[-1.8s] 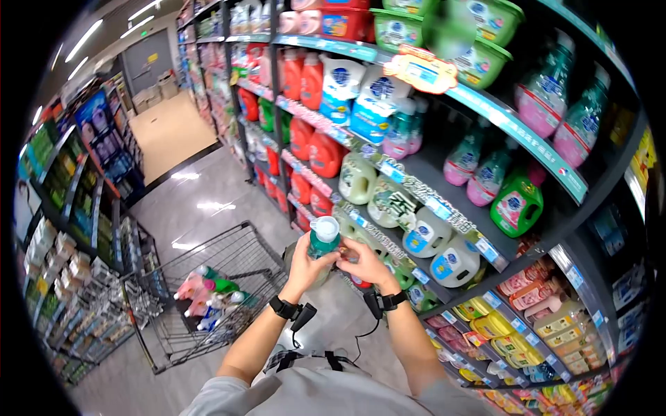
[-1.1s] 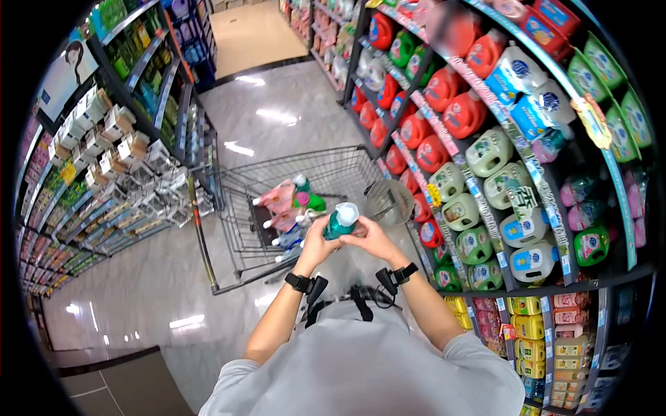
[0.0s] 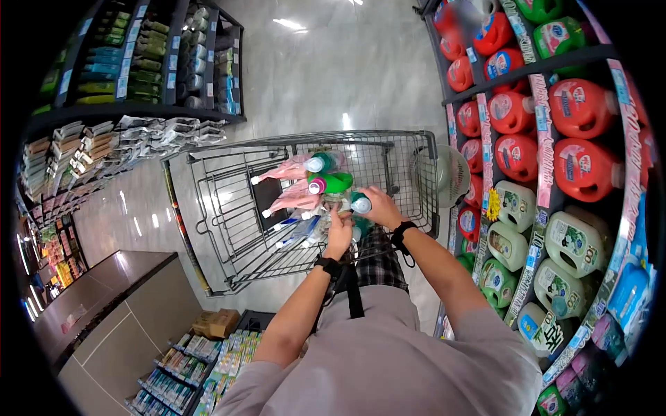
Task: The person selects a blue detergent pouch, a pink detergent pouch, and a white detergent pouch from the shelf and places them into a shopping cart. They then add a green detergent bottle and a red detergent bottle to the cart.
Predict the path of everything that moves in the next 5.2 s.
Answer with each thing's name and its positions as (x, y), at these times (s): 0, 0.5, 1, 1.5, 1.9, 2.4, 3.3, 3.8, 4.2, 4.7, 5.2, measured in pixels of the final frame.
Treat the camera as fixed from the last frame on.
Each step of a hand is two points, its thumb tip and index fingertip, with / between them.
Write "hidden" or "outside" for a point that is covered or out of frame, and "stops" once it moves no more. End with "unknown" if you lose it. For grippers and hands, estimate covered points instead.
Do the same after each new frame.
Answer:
teal and pink pump bottle: (608, 338) (608, 338) (608, 338) (608, 338) (608, 338) (608, 338) (602, 365) (560, 380) (507, 368) (391, 343) (332, 285)
left hand: (348, 216)/(341, 202) (353, 215)/(350, 201) (348, 229)/(350, 221) (389, 278)/(392, 268) (467, 312)/(469, 304) (565, 351)/(575, 343) (592, 366)/(609, 353) (549, 394)/(569, 381) (497, 381)/(514, 367) (382, 349)/(392, 333) (326, 296)/(323, 271)
right hand: (358, 209)/(360, 188) (365, 207)/(356, 193) (395, 216)/(392, 204) (403, 285)/(404, 275) (465, 317)/(471, 308) (561, 365)/(571, 357) (590, 376)/(598, 383) (543, 389)/(556, 392) (512, 377)/(523, 368) (380, 359)/(405, 347) (316, 298)/(335, 275)

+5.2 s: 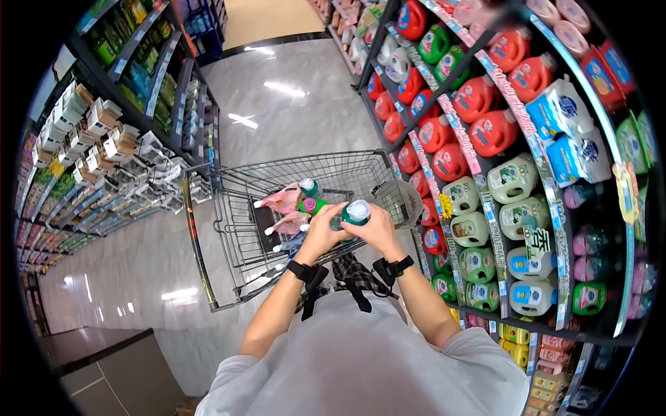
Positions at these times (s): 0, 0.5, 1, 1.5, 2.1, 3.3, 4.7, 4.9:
teal and pink pump bottle: (354, 215) (345, 208) (341, 213) (346, 88) stops
left hand: (351, 229)/(347, 200) (334, 211)/(334, 202) (343, 209)/(333, 202) (339, 209)/(338, 203) (290, 289)/(286, 268) (302, 201)/(299, 182) (287, 113)/(283, 100) (289, 106)/(282, 96)
right hand: (345, 223)/(355, 205) (350, 199)/(348, 180) (344, 207)/(340, 193) (359, 205)/(356, 196) (378, 254)/(382, 227) (383, 178)/(391, 155) (364, 112)/(368, 104) (360, 109)/(365, 103)

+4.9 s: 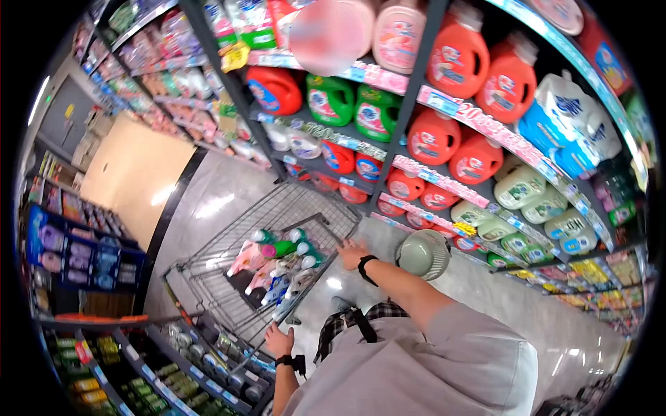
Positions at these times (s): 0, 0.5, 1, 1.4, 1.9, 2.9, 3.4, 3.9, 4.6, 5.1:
blue and white detergent pouch: (588, 140) (588, 140) (588, 140) (582, 144) (577, 145) (594, 171) (517, 211) (397, 260) (295, 267) (283, 210)
left hand: (293, 326)/(275, 321) (366, 273)/(357, 265) (528, 167)/(528, 151) (563, 115)/(560, 95) (584, 159)/(587, 149) (606, 161)/(606, 153) (527, 193)/(524, 188) (369, 278)/(356, 260) (263, 292)/(255, 285) (254, 220)/(250, 215)
right hand: (345, 262)/(338, 245) (408, 228)/(410, 214) (581, 152)/(585, 144) (593, 143)/(597, 134) (616, 152)/(620, 152) (623, 207)/(623, 202) (572, 206)/(565, 202) (428, 239)/(425, 232) (294, 243)/(292, 238) (287, 179)/(286, 178)

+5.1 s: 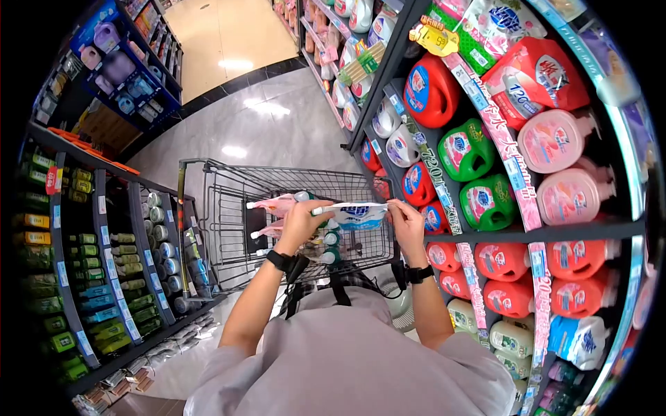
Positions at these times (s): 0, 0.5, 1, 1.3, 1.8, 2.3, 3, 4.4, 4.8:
blue and white detergent pouch: (357, 215) (343, 192) (337, 199) stops
blue and white detergent pouch: (579, 340) (579, 340) (579, 340) (579, 340) (579, 340) (579, 340) (579, 341) (482, 331) (390, 294)
left hand: (332, 214)/(331, 203) (329, 197)/(324, 191) (323, 211)/(320, 201) (343, 239)/(338, 231) (383, 278)/(386, 267) (458, 316)/(464, 306) (589, 348)/(609, 322) (487, 327)/(486, 319) (379, 279)/(374, 267)
right hand: (392, 205)/(391, 201) (372, 179)/(369, 178) (365, 201)/(365, 195) (375, 227)/(376, 222) (394, 284)/(401, 276) (484, 324)/(490, 319) (581, 372)/(586, 373) (509, 352)/(507, 349) (434, 304)/(431, 299)

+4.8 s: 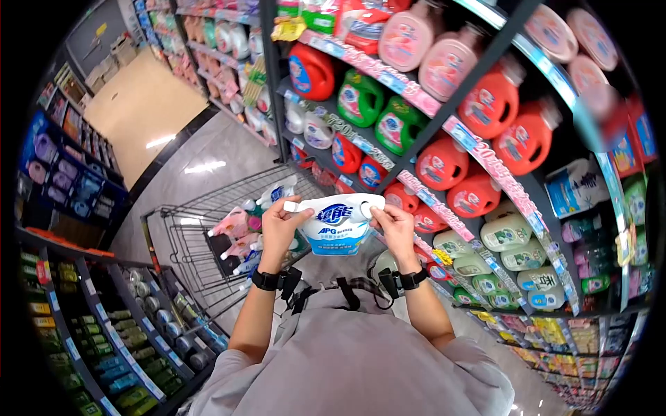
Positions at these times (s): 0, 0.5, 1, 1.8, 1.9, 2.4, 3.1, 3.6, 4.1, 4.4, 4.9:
blue and white detergent pouch: (335, 224) (313, 205) (324, 212) (323, 229) stops
red detergent bottle: (526, 138) (526, 138) (526, 138) (526, 138) (526, 138) (526, 138) (528, 138) (527, 155) (486, 186) (397, 173) (306, 193)
left hand: (310, 207)/(302, 201) (293, 214)/(284, 212) (310, 219)/(302, 217) (309, 249)/(311, 241) (309, 246)/(311, 239) (349, 216)/(346, 212) (495, 167)/(493, 163) (524, 162)/(528, 131) (491, 191)/(494, 162) (400, 194)/(398, 157) (295, 201)/(283, 177)
right hand: (373, 207)/(371, 207) (335, 187)/(335, 189) (339, 191)/(339, 194) (349, 207)/(350, 208) (354, 213)/(353, 212) (387, 216)/(390, 207) (543, 152)/(546, 151) (555, 180)/(544, 171) (530, 171)/(512, 177) (434, 156)/(420, 168) (309, 178)/(317, 183)

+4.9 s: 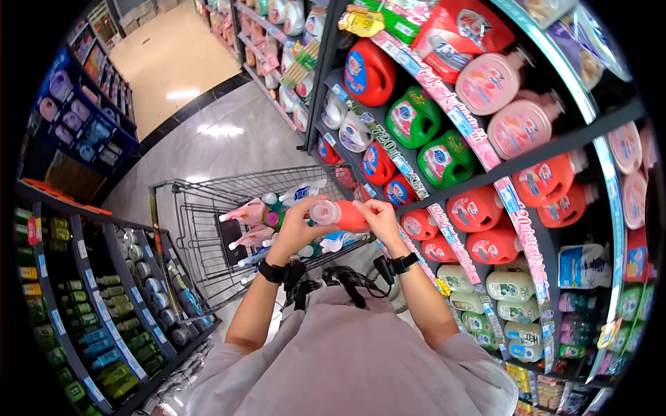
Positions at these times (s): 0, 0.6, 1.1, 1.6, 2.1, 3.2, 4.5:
red detergent bottle: (344, 215) (331, 214) (332, 216) (330, 216) (332, 217) (328, 203) hidden
left hand: (335, 228)/(327, 197) (333, 215)/(326, 198) (335, 216)/(329, 204) (331, 222)/(325, 209) (336, 219)/(333, 208) (323, 222)/(329, 202) (545, 208)/(557, 184)
right hand: (353, 203)/(359, 209) (341, 213)/(335, 206) (344, 218)/(340, 212) (342, 221)/(337, 207) (338, 226)/(341, 215) (353, 223)/(351, 219) (568, 186)/(564, 183)

